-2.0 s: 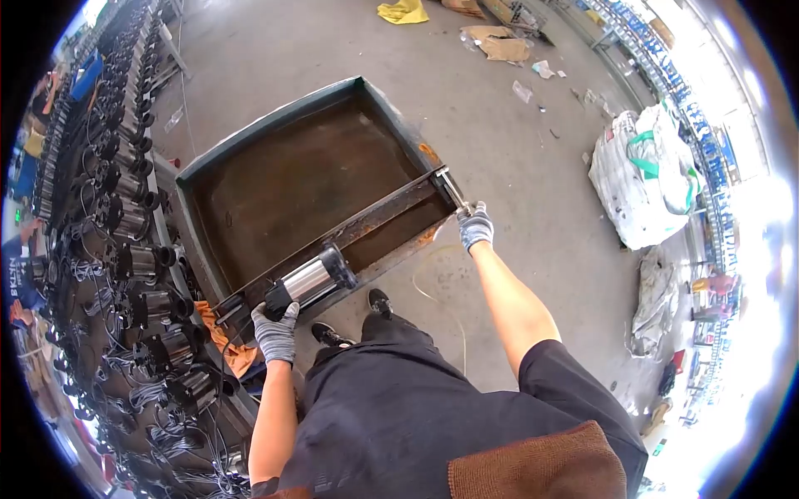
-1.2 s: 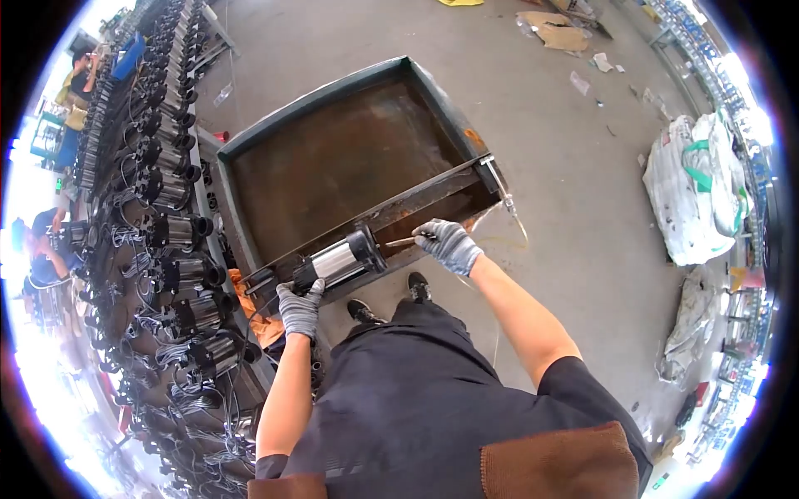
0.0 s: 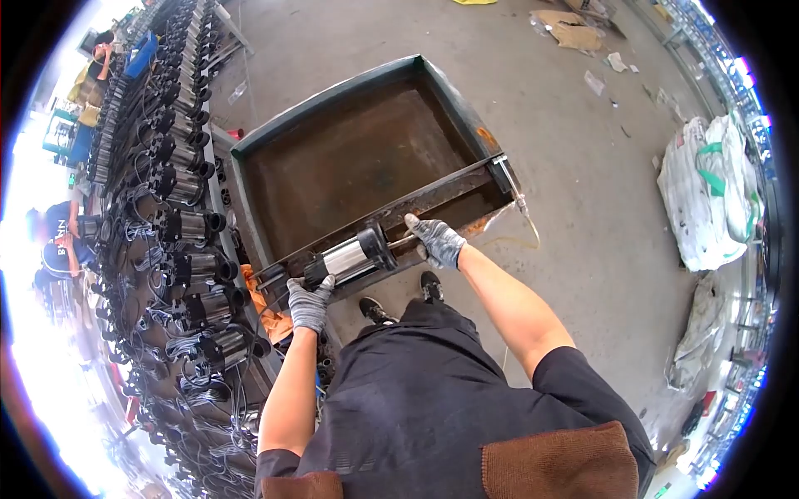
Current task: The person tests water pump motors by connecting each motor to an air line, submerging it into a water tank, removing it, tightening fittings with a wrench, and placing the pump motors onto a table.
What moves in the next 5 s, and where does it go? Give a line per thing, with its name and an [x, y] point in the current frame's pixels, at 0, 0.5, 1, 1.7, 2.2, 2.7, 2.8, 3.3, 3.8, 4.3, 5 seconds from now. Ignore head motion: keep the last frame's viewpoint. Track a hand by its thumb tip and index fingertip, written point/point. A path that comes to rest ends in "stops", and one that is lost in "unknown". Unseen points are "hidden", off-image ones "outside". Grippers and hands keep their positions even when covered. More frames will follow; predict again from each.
metal air chuck with hose: [509, 181] [509, 181] [509, 181] [509, 181] [509, 181] [509, 181] [509, 181] [509, 181] [509, 181] [508, 178] [461, 223]
right hand: [409, 216]/[409, 240] [408, 230]/[410, 237] [404, 216]/[415, 243] [401, 223]/[411, 236] [413, 248]/[410, 233] [411, 243]/[409, 229] [404, 232]/[413, 234] [406, 216]/[412, 234] [404, 225]/[414, 241] [510, 191]/[527, 189] [447, 210]/[452, 212]

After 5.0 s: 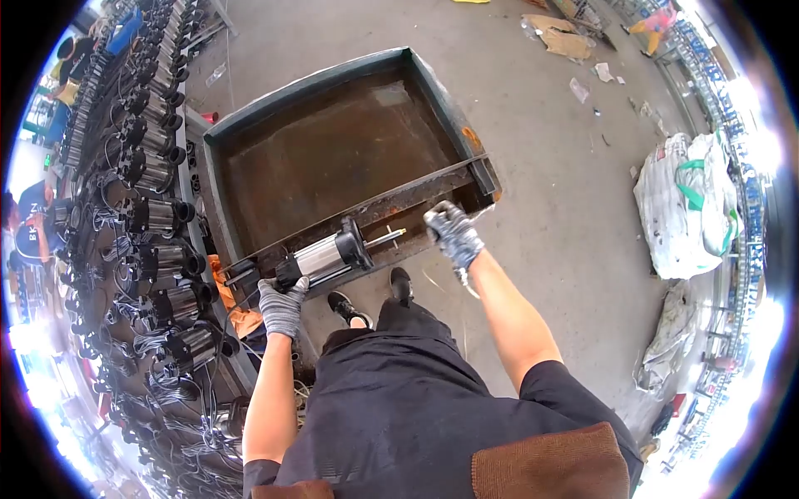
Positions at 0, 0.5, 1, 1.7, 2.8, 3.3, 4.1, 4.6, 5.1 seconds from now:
metal air chuck with hose: [442, 226] [416, 245] [416, 244] [499, 187] [483, 186] stops
brass-tipped metal tube fitting: [241, 276] [241, 276] [241, 276] [241, 276] [246, 277] [262, 288] [270, 282] stops
left hand: [303, 279]/[281, 280] [303, 280]/[280, 282] [304, 281]/[278, 282] [305, 281]/[278, 280] [230, 288]/[232, 286] [242, 292]/[247, 291] [255, 286]/[260, 276] [265, 295]/[264, 281] [260, 296]/[261, 283]
right hand: [427, 211]/[432, 214] [405, 218]/[402, 224] [404, 214]/[400, 226] [485, 170]/[491, 171] [333, 224]/[339, 218] stops

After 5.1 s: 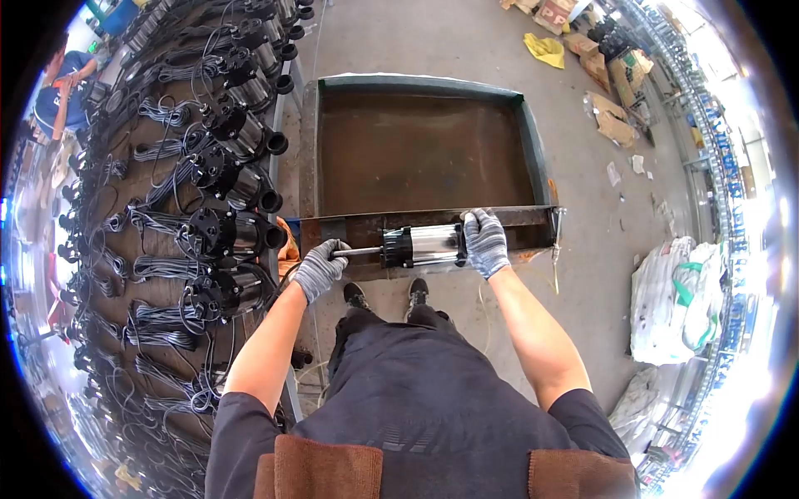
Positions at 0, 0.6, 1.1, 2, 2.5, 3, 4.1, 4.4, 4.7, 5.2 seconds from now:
metal air chuck with hose: [558, 230] [558, 230] [558, 230] [558, 230] [558, 230] [558, 230] [518, 228] [446, 254] [325, 282] [322, 275]
left hand: [346, 259]/[350, 246] [344, 259]/[343, 254] [343, 262]/[346, 243] [348, 260]/[344, 249] [347, 260]/[332, 255] [349, 255]/[346, 257] [490, 261]/[479, 224] [458, 238]/[453, 222] [297, 247]/[307, 252] [317, 233]/[322, 247]
right hand: [468, 215]/[466, 217] [467, 215]/[467, 218] [467, 215]/[468, 217] [468, 215]/[468, 219] [467, 215]/[467, 219] [469, 214]/[469, 221] [509, 257]/[509, 256] [445, 284]/[448, 267] [466, 230]/[466, 222] [451, 222]/[451, 219]

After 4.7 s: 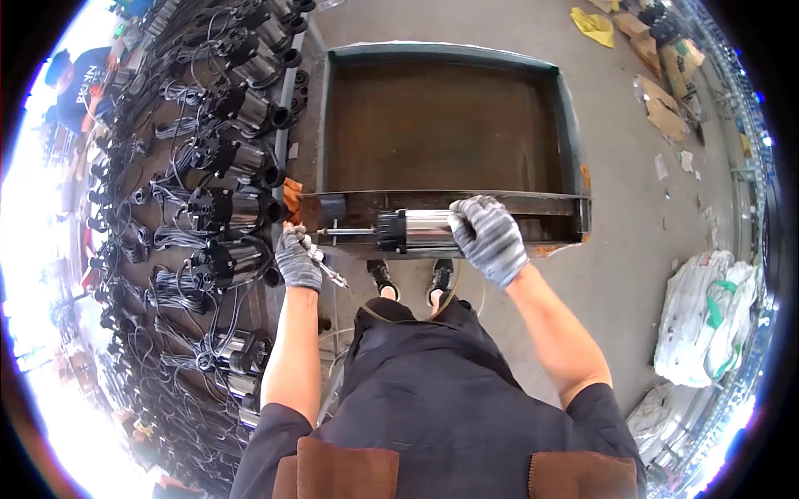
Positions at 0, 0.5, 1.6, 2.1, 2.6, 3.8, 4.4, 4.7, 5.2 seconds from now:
steel and black pump motor: [428, 230] [427, 229] [426, 228] [425, 227] [431, 228] [431, 228] [486, 200] [510, 151] [457, 152]
metal air chuck with hose: [317, 259] [319, 255] [322, 256] [324, 257] [365, 244] [588, 223] stops
brass-tipped metal tube fitting: [348, 231] [348, 231] [348, 231] [348, 231] [348, 231] [348, 231] [410, 153] [437, 136] [399, 146]
left hand: [291, 224]/[300, 229] [313, 210]/[316, 224] [319, 211]/[322, 224] [320, 211]/[323, 224] [351, 187]/[358, 189] [307, 250]/[294, 232] [290, 318]/[286, 310] [340, 233]/[342, 219] [355, 165]/[351, 161]
right hand: [455, 220]/[458, 210] [445, 208]/[448, 204] [444, 207]/[446, 203] [443, 209]/[446, 202] [433, 267]/[435, 240] [511, 225]/[518, 210] [548, 183]/[542, 186] [543, 144]/[546, 144] [481, 141]/[485, 130]

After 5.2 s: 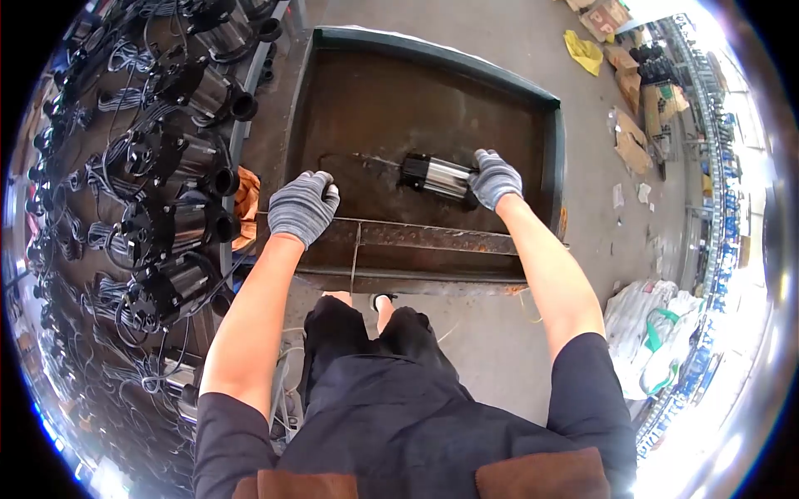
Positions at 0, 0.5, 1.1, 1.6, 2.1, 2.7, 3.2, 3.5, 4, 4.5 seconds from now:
steel and black pump motor: [443, 178] [422, 165] stops
brass-tipped metal tube fitting: [378, 161] [356, 154] stops
left hand: [330, 185]/[325, 177] [330, 174]/[315, 182] [331, 175]/[317, 182] [328, 173]/[314, 175] [416, 362]/[411, 356] outside outside outside unknown
right hand: [475, 174]/[481, 161] [451, 164]/[456, 149] [466, 172]/[465, 164] [710, 347]/[710, 316] [646, 440]/[648, 425] [659, 478]/[659, 467] [645, 494]/[643, 485] outside outside outside

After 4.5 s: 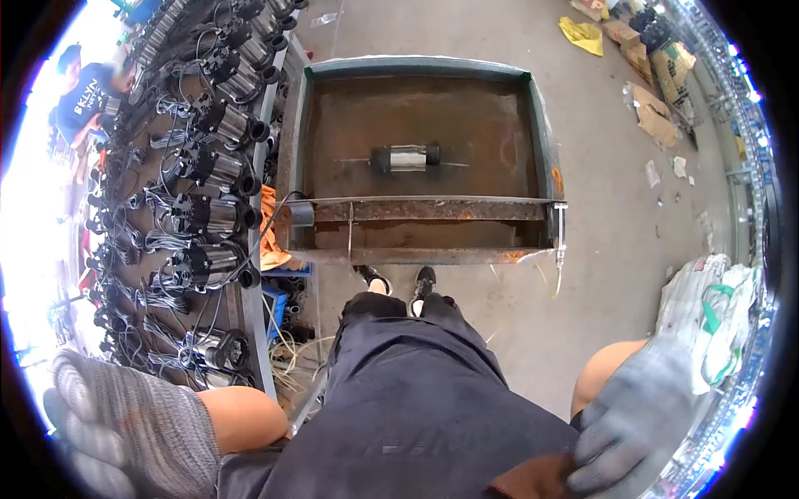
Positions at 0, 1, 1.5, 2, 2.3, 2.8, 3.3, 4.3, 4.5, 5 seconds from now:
steel and black pump motor: [406, 158] [406, 158] [406, 158] [406, 158] [406, 158] [406, 158] [404, 158] [404, 152] [406, 139] [385, 208]
brass-tipped metal tube fitting: [355, 161] [355, 161] [355, 161] [355, 161] [355, 161] [355, 161] [355, 161] [346, 150] [342, 142] [297, 214]
right hand: [617, 495]/[600, 494] [692, 179]/[695, 145] [705, 192]/[712, 154] [736, 269]/[751, 215] [708, 262]/[732, 192] [441, 170]/[454, 170] [427, 142]/[440, 137] [422, 139]/[437, 127] [442, 128]/[458, 116] [427, 184]/[435, 175]

